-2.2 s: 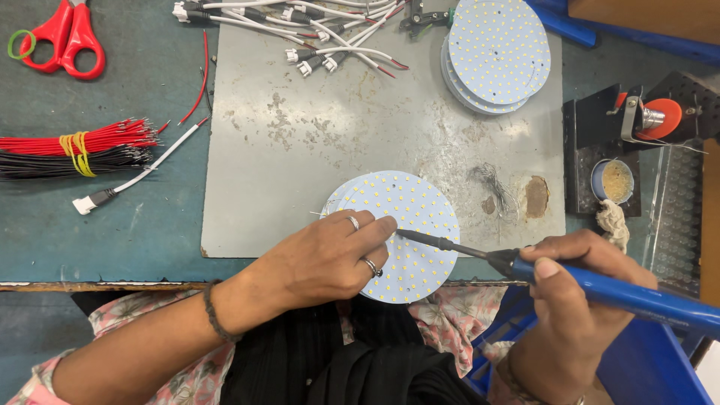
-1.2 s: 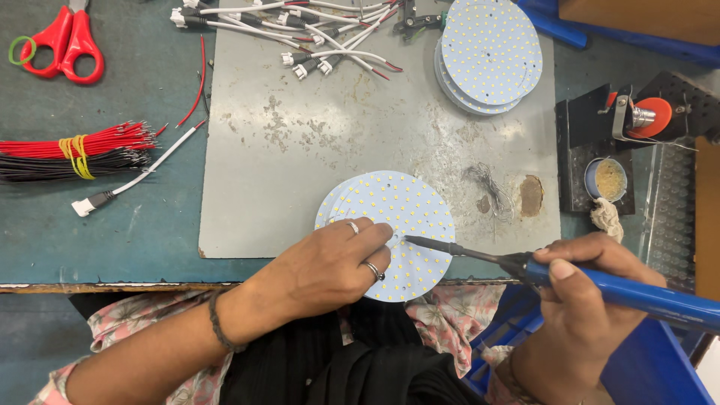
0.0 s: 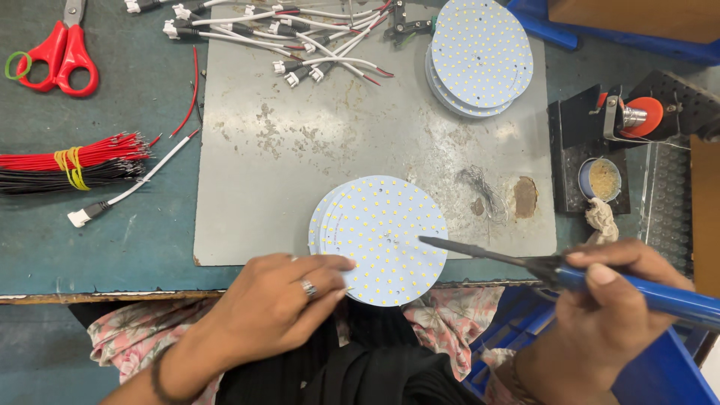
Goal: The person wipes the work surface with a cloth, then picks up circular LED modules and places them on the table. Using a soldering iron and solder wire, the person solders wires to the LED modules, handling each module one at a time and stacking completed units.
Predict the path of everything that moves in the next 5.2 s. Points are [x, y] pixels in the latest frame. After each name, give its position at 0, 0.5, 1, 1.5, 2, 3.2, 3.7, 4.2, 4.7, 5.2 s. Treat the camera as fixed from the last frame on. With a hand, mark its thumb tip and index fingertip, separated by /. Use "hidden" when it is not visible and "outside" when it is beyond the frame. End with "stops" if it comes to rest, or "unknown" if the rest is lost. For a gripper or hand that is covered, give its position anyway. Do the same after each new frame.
blue soldering iron: [576, 279] [609, 283] [553, 286] [564, 279] [584, 281] [545, 270] [553, 269] [535, 253] [500, 250] [536, 257]
solder wire: [348, 290] [349, 336] [306, 309] [304, 313] [259, 304] [352, 231] [341, 248] [296, 255] [274, 253] [331, 266]
round white LED module: [389, 241] [387, 245] [355, 251] [357, 251] [325, 234] [252, 120] stops
left hand: [337, 294]/[334, 285] [332, 338]/[327, 332] [293, 310]/[290, 310] [294, 314]/[293, 315] [254, 304]/[256, 303] [334, 242]/[342, 221] [328, 256]/[326, 238] [285, 266]/[283, 230] [258, 266]/[261, 243] [303, 284]/[317, 250]
right hand: [597, 276]/[594, 266] [639, 284]/[613, 276] [571, 276]/[564, 269] [590, 273]/[568, 267] [613, 278]/[588, 271] [566, 264]/[546, 257] [572, 256]/[555, 257] [543, 236]/[533, 250] [513, 237]/[502, 239] [555, 246]/[536, 251]

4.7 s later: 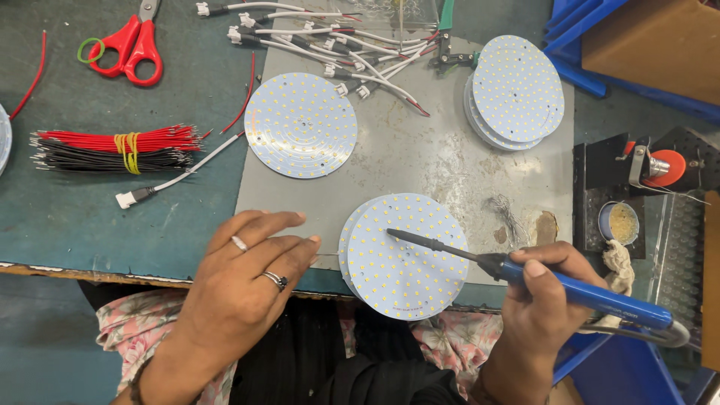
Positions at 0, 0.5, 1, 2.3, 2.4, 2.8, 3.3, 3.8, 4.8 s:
blue soldering iron: [529, 277] [565, 287] [565, 305] [558, 285] [563, 287] [557, 292] [549, 290] [563, 296] [642, 312]
solder wire: [322, 254] [373, 273] [406, 250] [406, 252] [406, 250] [402, 259] hidden hidden hidden
round white LED module: [407, 256] [407, 256] [407, 256] [407, 256] [407, 256] [407, 256] [407, 256] [407, 256] [381, 209]
left hand: [305, 265]/[312, 243] [344, 287]/[362, 256] [381, 268]/[390, 247] [385, 271]/[388, 259] [384, 273]/[388, 259] [379, 281]/[382, 269] [384, 278]/[384, 268] [346, 278]/[364, 254] [346, 175]/[342, 178]
right hand: [544, 265]/[531, 267] [585, 279]/[564, 281] [567, 282]/[571, 292] [555, 274]/[541, 268] [565, 273]/[550, 270] [559, 279]/[543, 276] [546, 278]/[534, 271] [571, 286]/[558, 278] [692, 330]/[661, 330]

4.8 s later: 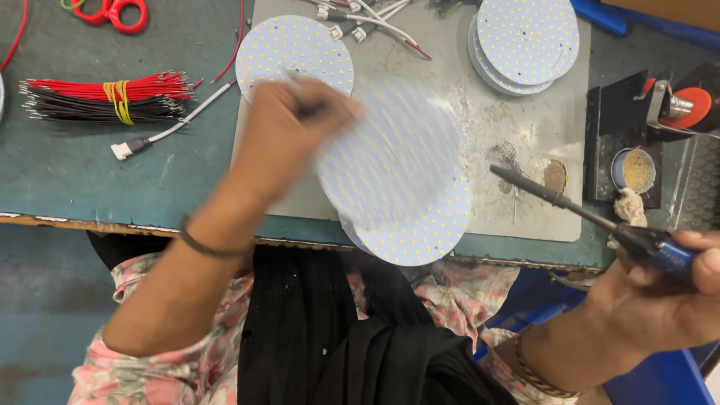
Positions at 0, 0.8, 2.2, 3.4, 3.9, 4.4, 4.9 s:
blue soldering iron: [664, 252] [502, 175] [494, 198] [598, 250] [579, 257] [575, 230] [574, 231]
solder wire: hidden [425, 224] [392, 222] [390, 205] stops
round white LED module: [389, 155] [315, 88] stops
left hand: [352, 108]/[348, 113] [423, 251]/[439, 217] [384, 235]/[387, 229] [397, 205]/[385, 206] stops
right hand: [718, 266]/[683, 270] [438, 217]/[504, 184] [429, 236]/[482, 207] [632, 272]/[604, 240] [600, 254]/[584, 245] [594, 215]/[575, 219] [591, 218]/[574, 223]

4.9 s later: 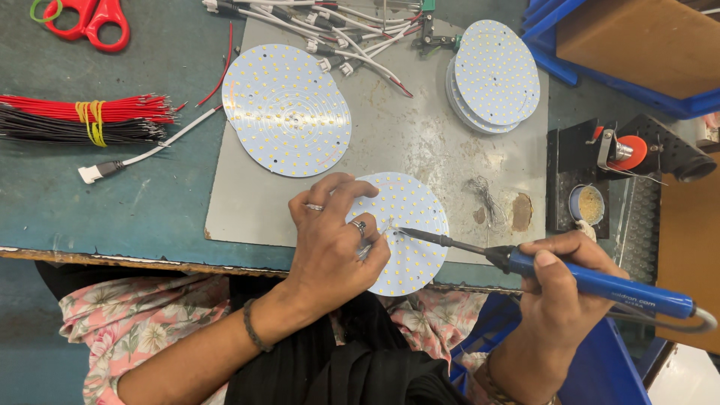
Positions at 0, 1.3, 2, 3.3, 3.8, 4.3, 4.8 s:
blue soldering iron: [534, 267] [538, 281] [559, 285] [596, 285] [558, 244] [461, 229] [467, 228]
solder wire: [370, 243] [372, 255] [363, 248] [298, 254] [253, 206] [380, 264] [398, 265]
round white LED module: [391, 234] [391, 234] [391, 234] [374, 233] [281, 120] stops
left hand: [379, 239]/[365, 240] [379, 251]/[368, 252] [369, 253]/[356, 251] [290, 271]/[294, 265] [286, 196]/[282, 186] [372, 273]/[373, 262] [391, 277]/[386, 270]
right hand: [549, 255]/[534, 258] [553, 269]/[539, 269] [577, 277]/[572, 277] [635, 290]/[610, 293] [579, 285]/[583, 241] [390, 274]/[451, 241] [398, 274]/[459, 238]

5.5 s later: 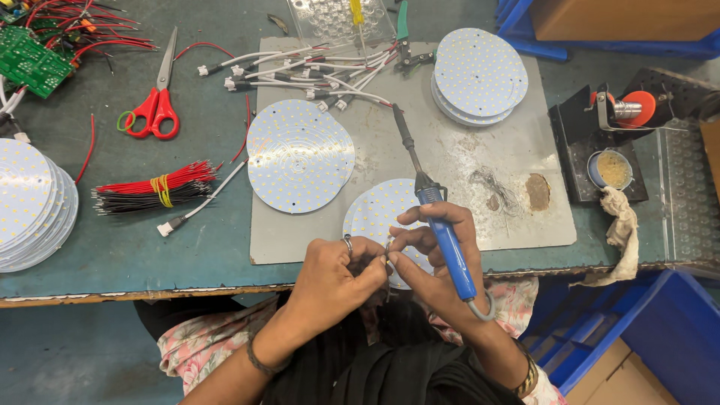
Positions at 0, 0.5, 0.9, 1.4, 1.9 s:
solder wire: [387, 254] [392, 258] [388, 275] [395, 271] [392, 257]
left hand: [381, 261]/[385, 257] [383, 264]/[381, 262] [377, 261]/[380, 269] [387, 264]/[382, 272] [351, 252]/[346, 255]
right hand: [392, 259]/[423, 211] [398, 262]/[425, 213] [399, 266]/[424, 211] [403, 265]/[427, 210] [411, 267]/[435, 215]

